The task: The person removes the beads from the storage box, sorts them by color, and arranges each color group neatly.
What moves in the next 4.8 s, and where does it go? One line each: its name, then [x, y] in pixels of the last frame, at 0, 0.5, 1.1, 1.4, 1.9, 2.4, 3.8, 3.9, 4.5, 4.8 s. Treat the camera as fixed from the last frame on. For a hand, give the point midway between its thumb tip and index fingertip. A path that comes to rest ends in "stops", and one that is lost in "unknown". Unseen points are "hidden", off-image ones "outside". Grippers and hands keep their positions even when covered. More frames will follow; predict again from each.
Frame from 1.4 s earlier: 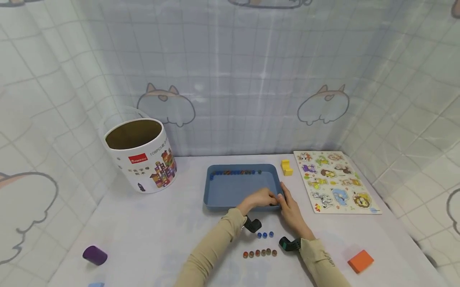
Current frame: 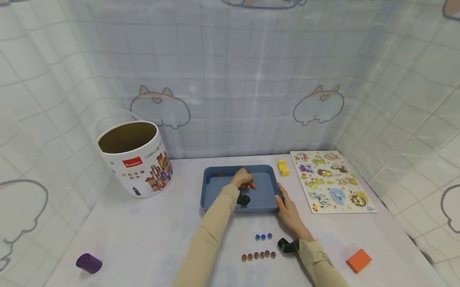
red-brown glass bead: hidden [250, 187] [238, 258] stops
blue glass bead: [249, 174] [249, 174] [249, 174] [249, 174] [249, 174] hidden [254, 196] [253, 210] [251, 238] [251, 237]
left hand: [247, 182] [245, 190] [231, 260] [234, 262] [242, 190] [242, 170] [249, 199] [248, 211] [246, 242] [249, 225]

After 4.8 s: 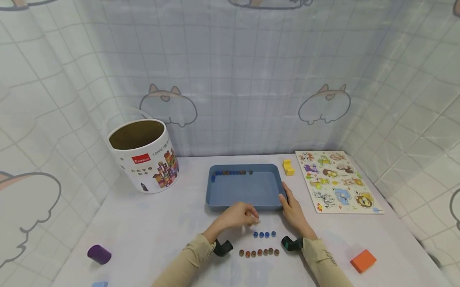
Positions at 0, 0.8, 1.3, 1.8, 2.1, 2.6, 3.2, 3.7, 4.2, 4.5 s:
red-brown glass bead: [251, 172] hidden hidden [251, 174] [242, 183] [231, 215] [235, 249] [233, 259] stops
left hand: [253, 222] [246, 172] [245, 175] [245, 174] [237, 184] [228, 217] [230, 254] [224, 241] [219, 219] [238, 197]

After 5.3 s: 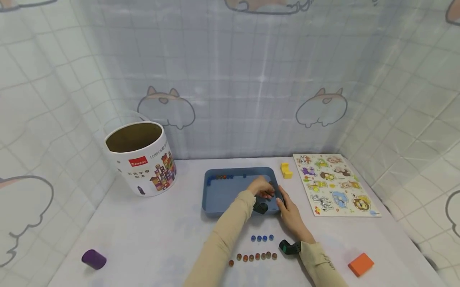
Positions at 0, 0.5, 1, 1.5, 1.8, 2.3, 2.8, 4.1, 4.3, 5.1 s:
red-brown glass bead: [255, 182] [258, 184] [228, 228] [224, 260] stops
red-brown glass bead: [267, 179] [267, 179] [267, 179] [267, 179] [267, 179] [267, 179] [267, 179] [266, 177] [251, 177] [214, 254]
left hand: [268, 193] [254, 183] [223, 229] [219, 262] [223, 261] [227, 264] [238, 206] [260, 178] [246, 178] [209, 255]

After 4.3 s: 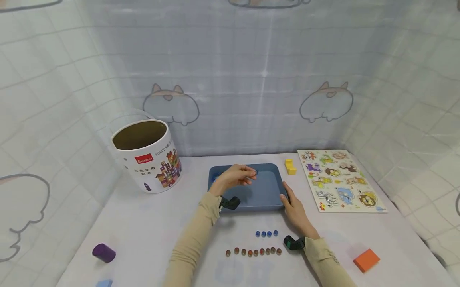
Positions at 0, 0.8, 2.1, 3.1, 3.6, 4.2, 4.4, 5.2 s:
red-brown glass bead: [255, 174] [219, 250] stops
blue glass bead: [257, 172] [257, 172] [257, 172] [257, 175] [257, 177] [258, 208] [253, 225] [251, 234]
left hand: [250, 175] [215, 250] [249, 168] [249, 177] [253, 176] [253, 211] [249, 228] [249, 209]

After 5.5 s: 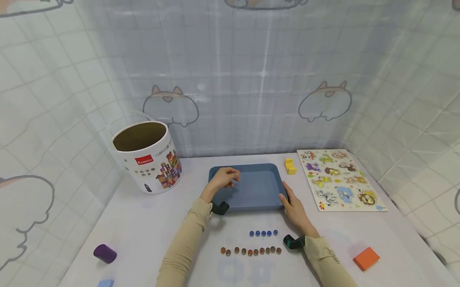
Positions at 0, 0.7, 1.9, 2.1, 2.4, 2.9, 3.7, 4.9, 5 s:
blue glass bead: [235, 173] [236, 174] [250, 203] [248, 222] [247, 235] stops
left hand: [234, 175] [229, 174] [245, 205] [243, 224] [241, 238] [242, 222] [227, 170] [232, 182] [233, 180]

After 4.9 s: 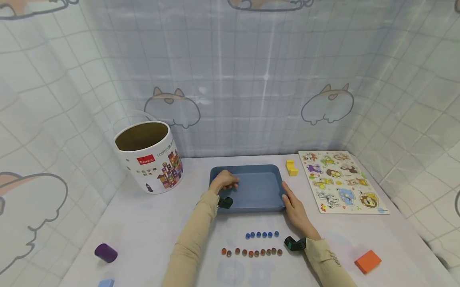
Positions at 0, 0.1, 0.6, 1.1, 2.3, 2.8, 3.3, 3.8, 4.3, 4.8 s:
blue glass bead: hidden [239, 180] [238, 190] [240, 236] stops
red-brown glass bead: [229, 174] [229, 174] [229, 174] [229, 174] hidden hidden [235, 189] [216, 245] stops
left hand: [233, 183] [234, 181] [233, 192] [234, 237] [222, 172] [225, 180] [230, 190] [210, 246] [215, 237] [233, 242]

